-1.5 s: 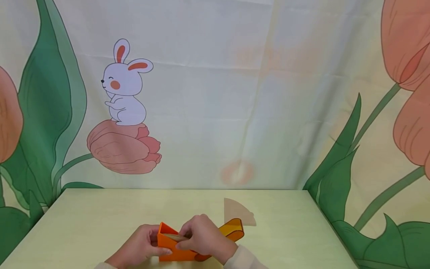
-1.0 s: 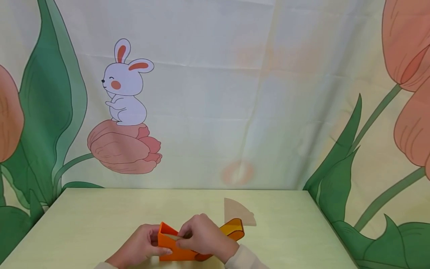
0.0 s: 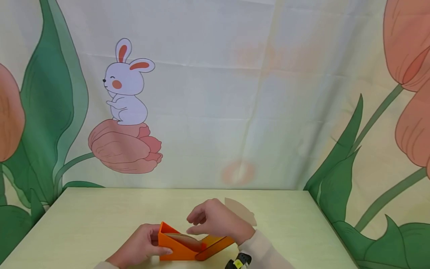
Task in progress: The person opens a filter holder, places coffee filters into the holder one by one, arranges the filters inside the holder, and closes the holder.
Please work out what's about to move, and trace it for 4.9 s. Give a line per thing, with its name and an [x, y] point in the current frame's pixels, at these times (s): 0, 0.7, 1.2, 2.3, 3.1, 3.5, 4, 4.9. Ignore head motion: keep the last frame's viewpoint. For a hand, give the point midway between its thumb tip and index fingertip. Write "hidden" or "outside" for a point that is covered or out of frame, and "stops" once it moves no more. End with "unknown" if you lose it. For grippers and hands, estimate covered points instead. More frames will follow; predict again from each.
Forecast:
brown paper coffee filter: [240, 211] [240, 211] [234, 210] [233, 209] [235, 208] [239, 209] [240, 203] [229, 200]
right hand: [186, 217] [228, 189] [232, 199] [231, 202] [231, 200] [234, 200] [233, 194] [229, 194]

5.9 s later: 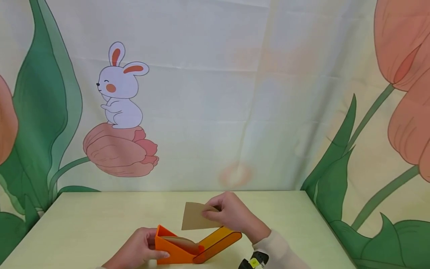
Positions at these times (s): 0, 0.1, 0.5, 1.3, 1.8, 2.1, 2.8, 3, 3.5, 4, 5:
brown paper coffee filter: [200, 217] [197, 218] [189, 224] [180, 230] [177, 232] [175, 235] [176, 241] [175, 242] [176, 242] [180, 244] hidden
right hand: [200, 208] [198, 209] [190, 213] [181, 221] [179, 225] [178, 227] [177, 233] [175, 237] [176, 235] [190, 223] [222, 220]

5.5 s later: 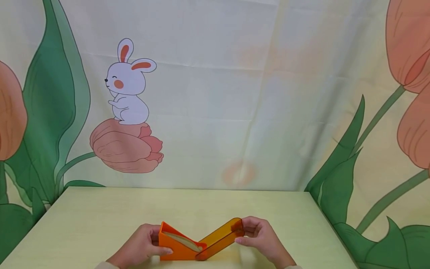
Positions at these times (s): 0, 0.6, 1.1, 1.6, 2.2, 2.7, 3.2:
right hand: [228, 221] [216, 214] [192, 212] [174, 216] [169, 218] stops

